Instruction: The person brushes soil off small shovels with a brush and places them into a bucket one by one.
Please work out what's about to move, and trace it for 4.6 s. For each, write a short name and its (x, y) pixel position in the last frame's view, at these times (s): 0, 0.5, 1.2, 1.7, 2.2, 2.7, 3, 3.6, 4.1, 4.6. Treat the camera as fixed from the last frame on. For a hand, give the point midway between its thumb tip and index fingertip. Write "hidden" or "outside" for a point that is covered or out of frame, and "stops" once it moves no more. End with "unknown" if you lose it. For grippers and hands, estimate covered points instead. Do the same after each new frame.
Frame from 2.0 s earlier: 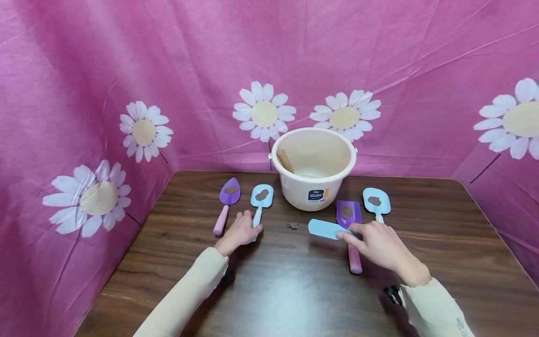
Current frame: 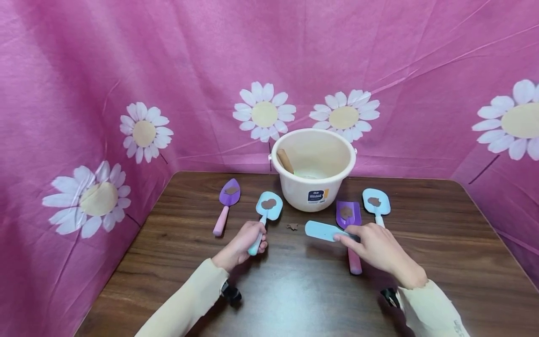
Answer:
light blue small shovel: (265, 216) (276, 232) (288, 244) (290, 242) (294, 242) (290, 244) (291, 243) (294, 242) (291, 242) (298, 251)
light blue brush: (332, 233) (326, 223) (303, 232) (305, 230) (311, 221) (304, 232) (308, 230) (315, 218) (308, 232) (320, 220)
left hand: (270, 234) (285, 250) (306, 263) (304, 266) (306, 270) (304, 267) (302, 269) (305, 270) (304, 266) (311, 276)
right hand: (350, 244) (345, 234) (321, 243) (321, 241) (327, 233) (324, 241) (327, 242) (333, 233) (328, 243) (340, 233)

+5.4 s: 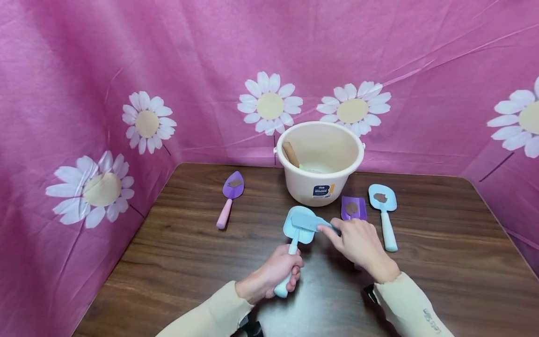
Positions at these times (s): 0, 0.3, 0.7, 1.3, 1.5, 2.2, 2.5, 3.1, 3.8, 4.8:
light blue small shovel: (296, 240) (296, 239) (295, 237) (294, 235) (295, 235) (294, 237) (294, 241) (295, 243) (295, 247) (293, 255)
light blue brush: (316, 224) (317, 221) (318, 217) (313, 224) (317, 218) (318, 216) (319, 212) (315, 230) (319, 229) (315, 246)
right hand: (337, 236) (337, 234) (336, 232) (333, 237) (337, 233) (336, 229) (337, 226) (335, 240) (339, 240) (339, 251)

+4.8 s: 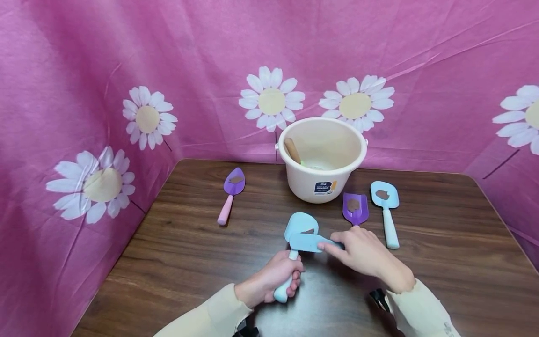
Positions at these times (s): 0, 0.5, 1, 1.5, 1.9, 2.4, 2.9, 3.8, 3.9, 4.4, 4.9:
light blue brush: (317, 243) (335, 213) (318, 243) (326, 231) (328, 227) (321, 229) (315, 231) (309, 236) (310, 236) (320, 222) (309, 240)
right hand: (340, 248) (353, 229) (340, 252) (346, 242) (350, 238) (344, 239) (334, 241) (323, 244) (324, 246) (335, 233) (327, 250)

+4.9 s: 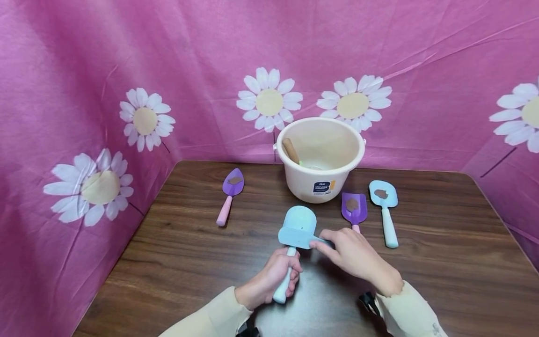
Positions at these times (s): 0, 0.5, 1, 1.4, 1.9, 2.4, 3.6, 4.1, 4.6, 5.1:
light blue small shovel: (292, 249) (297, 244) (295, 246) (299, 246) (294, 245) (297, 243) (299, 238) (293, 247) stops
light blue brush: (307, 241) (318, 221) (308, 235) (320, 222) (309, 235) (317, 229) (339, 210) (312, 240) (312, 231) (309, 225)
left hand: (305, 270) (307, 273) (308, 270) (309, 275) (306, 269) (306, 273) (303, 260) (303, 264) (302, 271) (299, 270)
right hand: (326, 250) (334, 232) (326, 245) (336, 235) (328, 244) (335, 239) (355, 223) (330, 252) (330, 243) (327, 235)

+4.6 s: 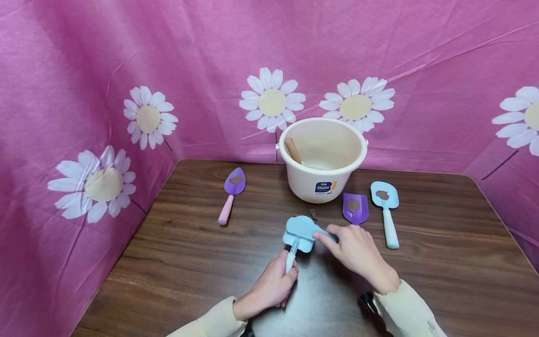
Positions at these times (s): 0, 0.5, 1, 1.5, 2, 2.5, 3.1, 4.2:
light blue brush: (313, 231) (311, 225) (325, 207) (302, 241) (315, 223) (328, 216) (315, 237) (312, 237)
right hand: (331, 243) (329, 235) (338, 221) (319, 248) (331, 235) (346, 230) (335, 248) (333, 249)

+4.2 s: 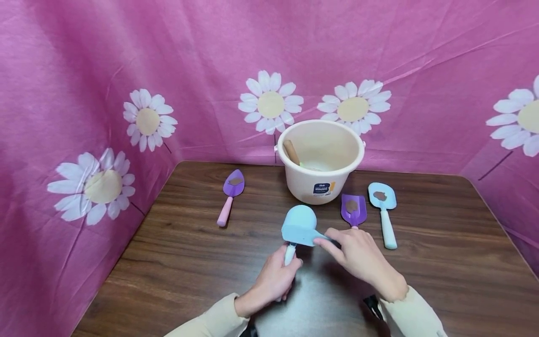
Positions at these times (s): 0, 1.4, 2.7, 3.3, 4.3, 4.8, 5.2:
light blue small shovel: (292, 246) (301, 244) (291, 236) (300, 235) (303, 241) (295, 243) (299, 240)
light blue brush: (311, 237) (305, 232) (314, 229) (325, 208) (331, 207) (311, 235) (325, 223)
right hand: (331, 249) (325, 241) (334, 241) (342, 222) (348, 221) (333, 244) (345, 233)

